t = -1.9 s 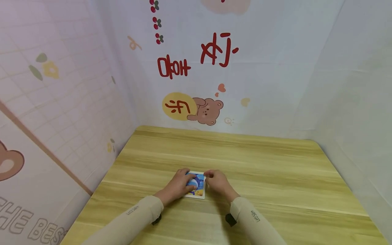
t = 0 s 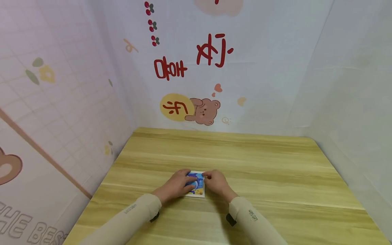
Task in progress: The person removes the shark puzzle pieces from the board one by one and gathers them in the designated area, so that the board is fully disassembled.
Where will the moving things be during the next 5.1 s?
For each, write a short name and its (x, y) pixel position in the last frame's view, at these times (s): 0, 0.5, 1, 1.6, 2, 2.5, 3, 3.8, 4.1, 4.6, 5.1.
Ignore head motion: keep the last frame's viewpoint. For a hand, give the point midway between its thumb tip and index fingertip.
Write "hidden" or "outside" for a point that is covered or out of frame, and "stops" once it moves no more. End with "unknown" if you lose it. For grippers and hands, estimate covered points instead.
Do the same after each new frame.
light blue corner puzzle piece: (200, 176) (201, 176) (201, 176) (203, 175) (213, 175) (239, 177) (264, 181) (271, 182) stops
right hand: (203, 179) (204, 179) (202, 179) (204, 178) (215, 177) (243, 179) (268, 182) (275, 183) (278, 184) (278, 180) (260, 173)

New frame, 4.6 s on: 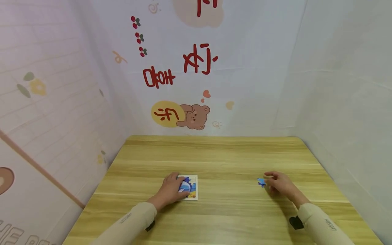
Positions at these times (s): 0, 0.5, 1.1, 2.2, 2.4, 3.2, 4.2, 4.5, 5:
dark blue shark fin puzzle piece: (187, 180) (187, 180) (187, 180) (185, 179) (185, 179) (186, 179) (222, 177) (233, 177) (242, 179)
right hand: (266, 180) (248, 174) (207, 176) (189, 182) (188, 181) (188, 181) (227, 179) (238, 179) (247, 181)

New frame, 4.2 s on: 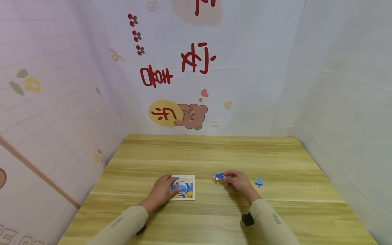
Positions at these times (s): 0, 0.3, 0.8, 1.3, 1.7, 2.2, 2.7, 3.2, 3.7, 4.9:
dark blue shark fin puzzle piece: (219, 177) (230, 177) (239, 179) (243, 181) stops
right hand: (224, 179) (235, 179) (244, 182) (248, 183) (248, 182) (237, 178) (211, 177) (188, 180) (178, 182) (175, 180)

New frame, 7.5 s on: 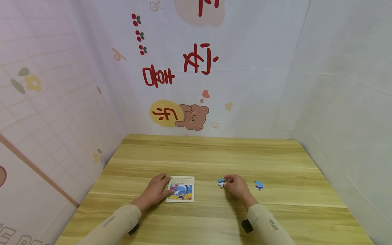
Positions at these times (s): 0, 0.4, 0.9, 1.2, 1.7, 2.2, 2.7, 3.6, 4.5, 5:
blue edge puzzle piece with white stripe: (189, 189) (189, 189) (189, 189) (189, 189) (189, 189) (188, 189) (188, 189) (187, 188) (194, 188) (222, 194)
left hand: (171, 187) (171, 186) (171, 186) (172, 186) (179, 190) (180, 192) stops
right hand: (225, 184) (228, 183) (214, 193) (205, 200) (191, 190) (190, 190) (190, 191) (188, 191) (196, 190) (223, 195)

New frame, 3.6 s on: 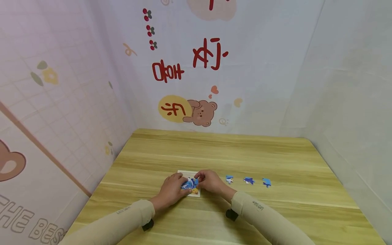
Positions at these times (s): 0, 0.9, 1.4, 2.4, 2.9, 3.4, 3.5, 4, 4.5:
blue edge puzzle piece with white stripe: (194, 182) (201, 183) (229, 189) (267, 196) (270, 195) (270, 196) (270, 196) hidden hidden
left hand: (189, 188) (189, 188) (189, 187) (180, 187) (181, 187) (180, 187) (180, 188) (181, 187) (183, 186)
right hand: (195, 185) (203, 185) (230, 191) (270, 198) (273, 198) (274, 197) (273, 198) (258, 187) (236, 179)

